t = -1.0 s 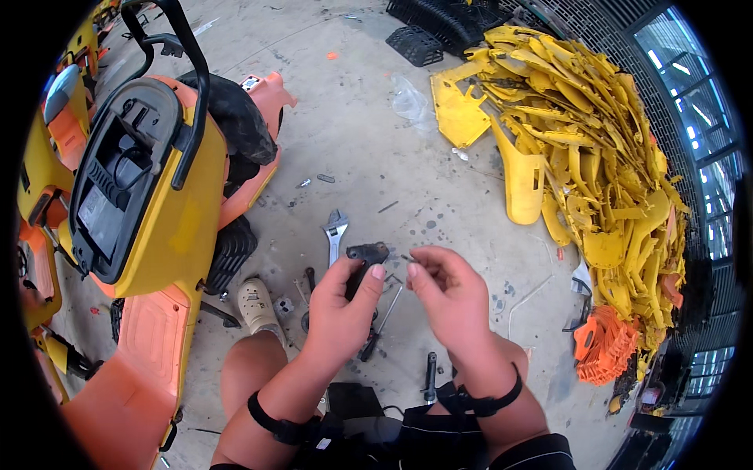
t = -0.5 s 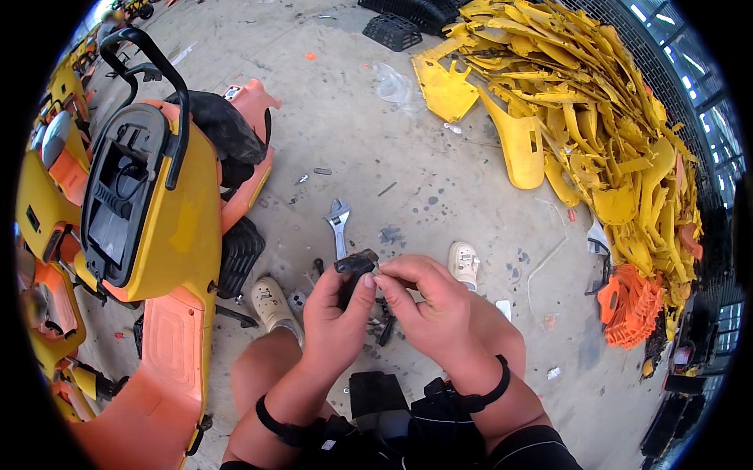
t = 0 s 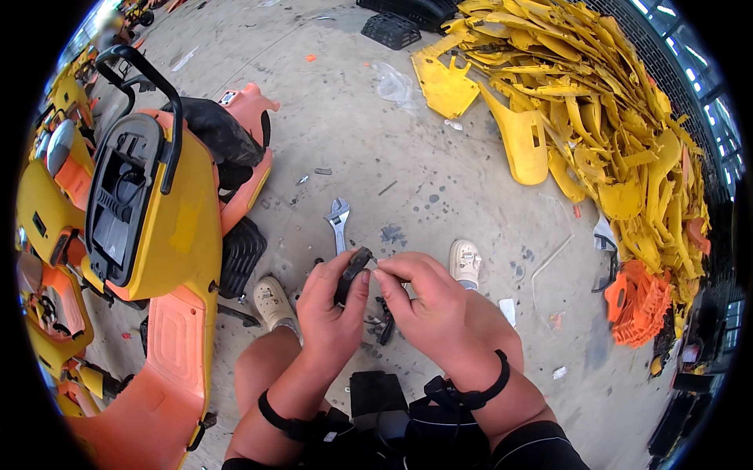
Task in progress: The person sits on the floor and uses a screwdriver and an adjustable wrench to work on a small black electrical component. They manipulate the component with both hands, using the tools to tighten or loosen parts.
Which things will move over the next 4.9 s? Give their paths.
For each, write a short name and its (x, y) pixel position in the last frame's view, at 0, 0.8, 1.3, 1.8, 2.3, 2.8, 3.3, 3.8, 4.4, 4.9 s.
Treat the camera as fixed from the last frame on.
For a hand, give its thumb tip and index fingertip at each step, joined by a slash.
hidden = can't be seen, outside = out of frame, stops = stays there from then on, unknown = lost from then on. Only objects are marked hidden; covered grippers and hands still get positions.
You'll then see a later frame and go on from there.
black lever-shaped component: (353, 268) (359, 260) (358, 257) (357, 255) (350, 253) (352, 262) (356, 265) (360, 261) (357, 262) (337, 236)
small metal bolt: (371, 270) (381, 253) (377, 252) (374, 250) (368, 255) hidden hidden hidden hidden (372, 255)
left hand: (365, 276)/(354, 252) (366, 268)/(358, 243) (363, 265)/(357, 238) (362, 264)/(356, 240) (363, 262)/(358, 255) (359, 270)/(350, 248) (362, 273)/(356, 249) (364, 271)/(357, 249) (366, 267)/(356, 246) (351, 248)/(344, 245)
right hand: (381, 274)/(385, 261) (387, 260)/(390, 251) (384, 258)/(385, 250) (384, 253)/(385, 249) (375, 264)/(378, 255) (370, 270)/(376, 260) (366, 271)/(380, 264) (370, 267)/(383, 260) (372, 257)/(381, 247) (379, 264)/(386, 251)

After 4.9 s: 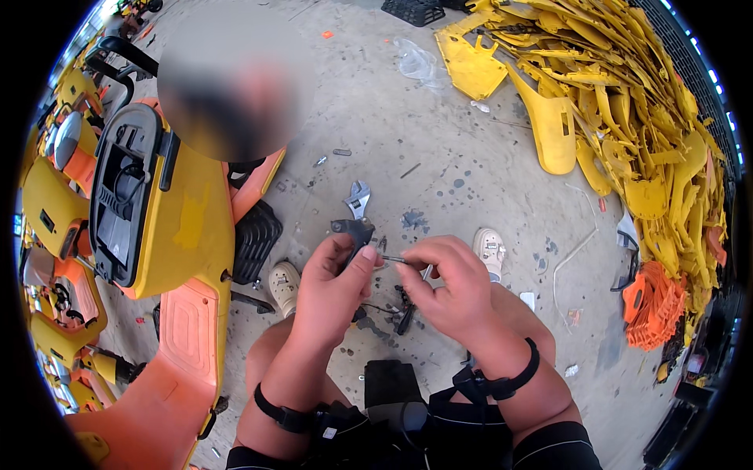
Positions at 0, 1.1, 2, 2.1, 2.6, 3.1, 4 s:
black lever-shaped component: (355, 234) (339, 217) (298, 228) (299, 225) (305, 214) (316, 215) (333, 230)
small metal bolt: (394, 260) (410, 235) hidden hidden hidden hidden hidden
left hand: (371, 249)/(363, 243) (353, 232)/(344, 224) (319, 244)/(307, 227) (320, 248)/(311, 224) (326, 236)/(315, 211) (336, 227)/(321, 216) (354, 233)/(356, 245)
right hand: (402, 270)/(410, 256) (413, 234)/(415, 227) (416, 251)/(422, 252) (415, 251)/(422, 252) (414, 248)/(420, 251) (415, 252)/(418, 256) (387, 211)/(394, 208)

